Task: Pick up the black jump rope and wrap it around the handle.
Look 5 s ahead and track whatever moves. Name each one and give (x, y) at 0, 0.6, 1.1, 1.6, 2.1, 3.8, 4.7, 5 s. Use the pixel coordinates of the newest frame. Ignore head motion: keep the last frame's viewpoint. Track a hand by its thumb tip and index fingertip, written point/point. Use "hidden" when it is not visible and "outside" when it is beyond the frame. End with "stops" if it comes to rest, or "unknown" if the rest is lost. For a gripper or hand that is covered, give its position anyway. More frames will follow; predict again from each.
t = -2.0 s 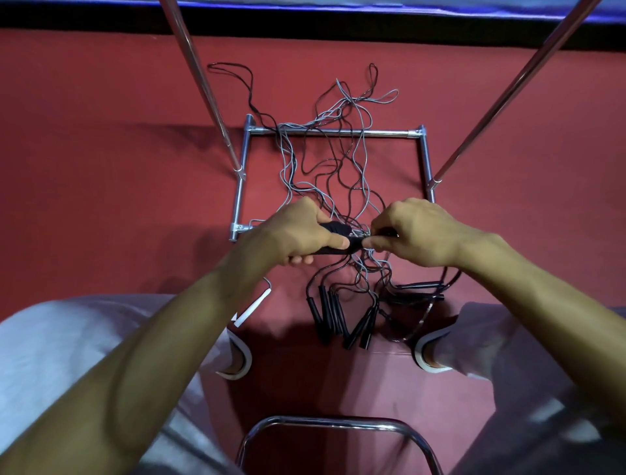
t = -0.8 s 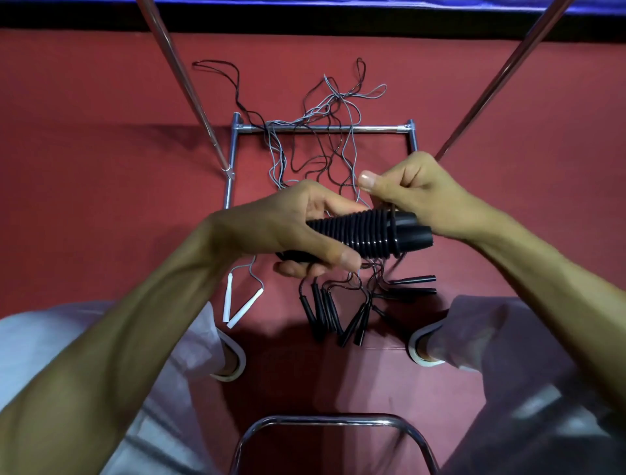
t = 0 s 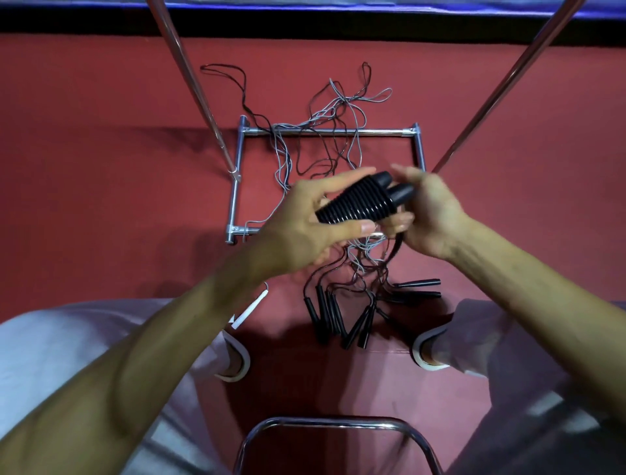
black jump rope: (356, 204) (331, 193) (331, 194) (328, 195) (336, 198) (342, 241) (341, 238) (351, 209)
left hand: (370, 229)/(373, 169) (354, 212)/(350, 155) (355, 190)/(362, 164) (346, 184)/(358, 164) (355, 213)/(345, 172) (342, 260)/(376, 241) (339, 249)/(370, 240) (358, 223)/(352, 224)
right hand: (385, 176)/(377, 191) (356, 186)/(356, 206) (391, 183)/(383, 186) (387, 196)/(377, 208) (366, 223)/(373, 224) (371, 208)/(399, 239) (383, 219)/(410, 250) (368, 188)/(394, 220)

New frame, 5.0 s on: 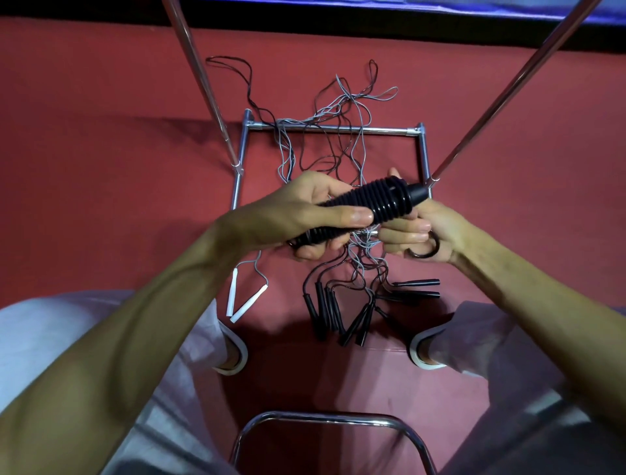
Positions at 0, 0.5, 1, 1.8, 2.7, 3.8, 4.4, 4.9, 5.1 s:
black jump rope: (360, 206) (364, 206) (356, 191) (326, 147) (325, 165) (328, 163) (326, 171) (339, 175) (346, 175)
left hand: (367, 219)/(361, 221) (371, 222)/(384, 171) (370, 192)/(382, 149) (336, 141)/(337, 149) (337, 151)/(339, 159) (341, 147)/(342, 162) (333, 143)/(341, 174) (342, 148)/(356, 187) (352, 146)/(362, 185)
right hand: (378, 186)/(403, 218) (379, 192)/(392, 207) (400, 165)/(398, 201) (374, 185)/(360, 199) (369, 176)/(363, 201) (333, 211)/(346, 193) (353, 175)/(364, 187) (357, 183)/(360, 197) (361, 184)/(363, 186)

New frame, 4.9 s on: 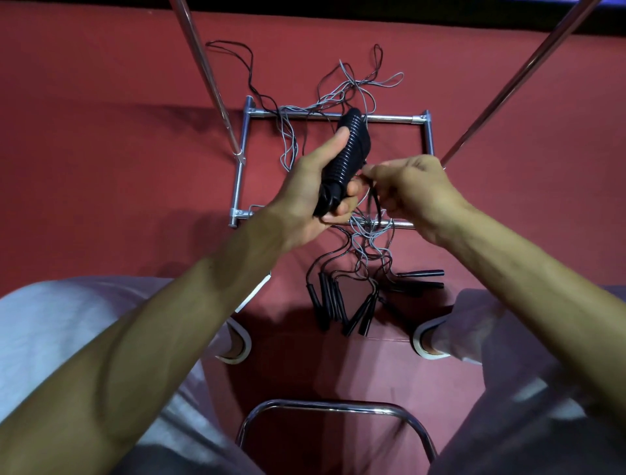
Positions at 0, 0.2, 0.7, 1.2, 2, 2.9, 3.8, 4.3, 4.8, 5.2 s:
black jump rope: (344, 162) (352, 161) (336, 168) (333, 166) (364, 195) (376, 195) (342, 230) (339, 185) (329, 179) (322, 192)
left hand: (348, 133)/(362, 174) (359, 131)/(368, 172) (333, 136)/(353, 172) (333, 136)/(347, 169) (379, 212)/(371, 159) (386, 216)/(345, 134) (399, 217)/(383, 215) (356, 158)/(355, 180) (338, 152)/(346, 169) (330, 166)/(336, 178)
right hand: (363, 170)/(366, 185) (368, 171)/(370, 173) (346, 165)/(360, 187) (362, 168)/(355, 178) (367, 176)/(359, 176) (385, 169)/(395, 161) (337, 183)/(350, 213) (357, 173)/(353, 183) (331, 172)/(344, 188) (336, 184)/(339, 191)

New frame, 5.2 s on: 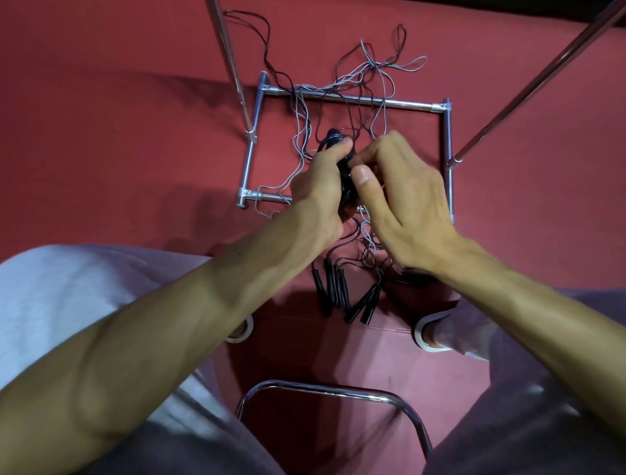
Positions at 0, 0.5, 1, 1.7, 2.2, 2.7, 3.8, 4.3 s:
black jump rope: (344, 171) (340, 174) (345, 171) (343, 181) (337, 189) (340, 205) (338, 192) (358, 193)
left hand: (354, 145)/(357, 160) (345, 145)/(356, 165) (348, 142)/(352, 159) (349, 154)/(362, 170) (337, 156)/(355, 173) (338, 174)/(350, 188) (352, 176)/(359, 194) (374, 177)/(371, 195)
right hand: (363, 163)/(364, 171) (354, 172)/(359, 178) (373, 197)/(360, 164) (371, 201)/(351, 195) (370, 201)/(343, 191) (370, 210)/(337, 198) (354, 235)/(360, 218) (382, 213)/(374, 218)

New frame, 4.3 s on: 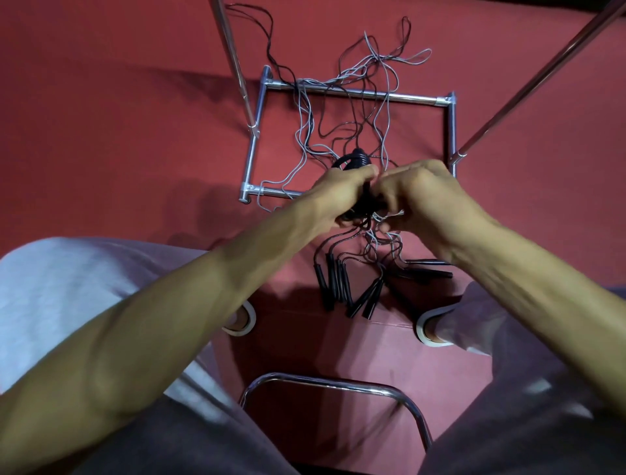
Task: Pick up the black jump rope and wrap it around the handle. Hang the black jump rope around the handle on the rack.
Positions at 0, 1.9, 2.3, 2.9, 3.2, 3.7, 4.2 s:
black jump rope: (360, 186) (341, 166) (351, 235) (338, 224) (344, 185) outside hidden
left hand: (376, 171)/(373, 189) (354, 183)/(348, 174) (397, 180)/(393, 210) (391, 201)/(380, 224) (382, 168)/(405, 146) outside unknown

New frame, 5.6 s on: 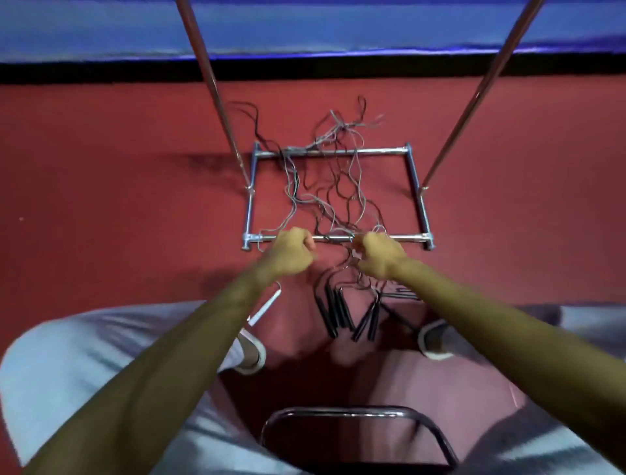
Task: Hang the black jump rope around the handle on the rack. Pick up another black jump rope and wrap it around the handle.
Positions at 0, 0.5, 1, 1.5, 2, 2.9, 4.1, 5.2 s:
black jump rope: (328, 311) (328, 311) (316, 302) (328, 280) (329, 213) (334, 168) (304, 172) (322, 166)
left hand: (311, 257)/(312, 256) (307, 315)/(306, 308) (311, 300)/(307, 310) (333, 265)/(338, 264) (346, 242)/(324, 214) (335, 133)/(322, 160) (338, 153)/(317, 155) (336, 175)/(324, 184)
right hand: (353, 262)/(358, 256) (333, 322)/(342, 313) (318, 312)/(320, 311) (322, 306)/(345, 299) (343, 224)/(339, 235) (391, 103)/(372, 147) (359, 157)/(381, 163) (350, 175)/(347, 174)

